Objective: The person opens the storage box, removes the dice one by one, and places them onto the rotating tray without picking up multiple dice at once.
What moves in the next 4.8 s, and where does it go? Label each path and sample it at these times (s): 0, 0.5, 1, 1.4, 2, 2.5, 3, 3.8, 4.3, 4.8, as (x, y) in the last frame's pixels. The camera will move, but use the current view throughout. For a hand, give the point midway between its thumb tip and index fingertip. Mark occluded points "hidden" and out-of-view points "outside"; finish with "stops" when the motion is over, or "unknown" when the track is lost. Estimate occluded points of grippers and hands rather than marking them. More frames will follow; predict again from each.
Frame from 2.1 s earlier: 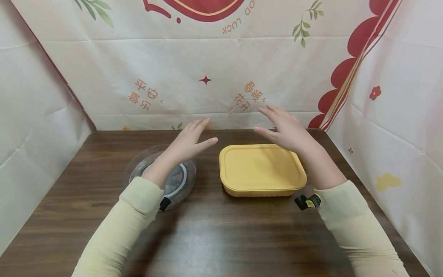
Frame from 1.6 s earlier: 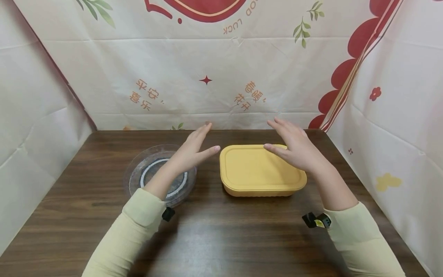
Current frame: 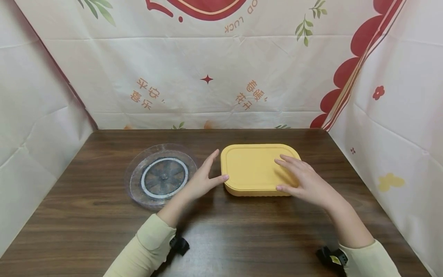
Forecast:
yellow plastic lid: (262, 166) (262, 166) (262, 166) (262, 167) (263, 166) (263, 167) (263, 167) (263, 162) (263, 156) (266, 150)
left hand: (231, 162) (228, 167) (232, 173) stops
right hand: (283, 175) (283, 182) (283, 185) (285, 184) (284, 185) (284, 186) (284, 186) (282, 181) (284, 176) (287, 172)

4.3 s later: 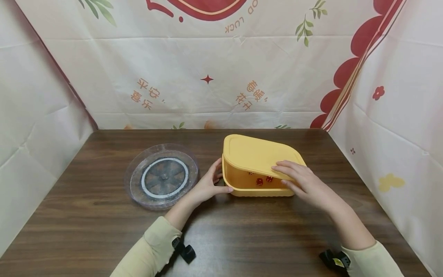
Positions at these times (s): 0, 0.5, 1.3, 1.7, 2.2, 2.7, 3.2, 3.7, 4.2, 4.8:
yellow plastic lid: (264, 156) (266, 151) (274, 140) (286, 135) (299, 131) (310, 129) (322, 128) (324, 133) (324, 141) (326, 157)
right hand: (284, 176) (287, 172) (303, 162) (313, 156) (331, 147) (344, 142) (358, 138) (359, 140) (361, 143) (361, 151)

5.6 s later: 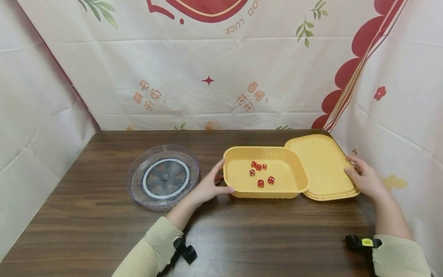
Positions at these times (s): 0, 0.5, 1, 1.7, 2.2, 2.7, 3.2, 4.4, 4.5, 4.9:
right hand: (352, 162) (346, 166) (341, 174) (339, 176) (338, 175) (337, 169) (336, 164) (331, 158) (330, 158) (321, 161)

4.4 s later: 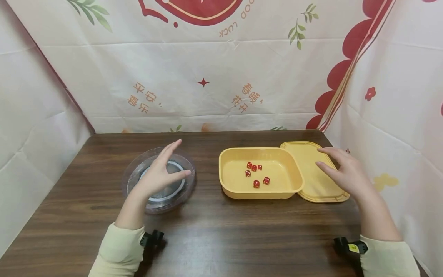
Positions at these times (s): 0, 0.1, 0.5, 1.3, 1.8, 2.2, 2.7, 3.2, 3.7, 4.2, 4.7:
left hand: (193, 155) (189, 155) (169, 157) (136, 164) (130, 173) (129, 178) (130, 181) (134, 182) stops
right hand: (324, 157) (323, 157) (315, 161) (299, 164) (286, 167) (278, 171) (272, 173) (270, 177) (272, 180) stops

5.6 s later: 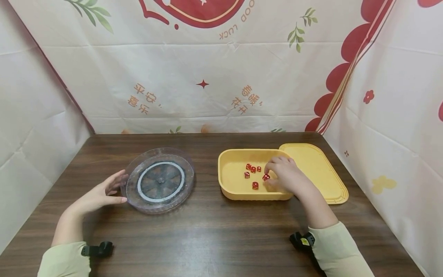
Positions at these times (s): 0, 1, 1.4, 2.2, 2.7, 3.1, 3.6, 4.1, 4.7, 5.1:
red die with white pips: (266, 178) (254, 173) (246, 174) (227, 177) (213, 179) (202, 181) (190, 181) (181, 184) (179, 184) (177, 194)
right hand: (272, 179) (261, 174) (253, 176) (234, 177) (222, 180) (209, 183) (197, 183) (189, 185) (185, 185) (184, 184)

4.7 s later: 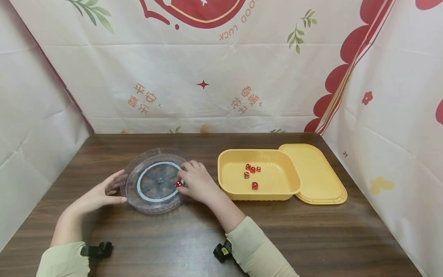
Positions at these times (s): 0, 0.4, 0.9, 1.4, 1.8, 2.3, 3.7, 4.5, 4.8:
red die with white pips: (179, 184) (176, 193) stops
right hand: (185, 185) (184, 184) (185, 184) (187, 183) (196, 180) (207, 176) (247, 169) (252, 174) (252, 175)

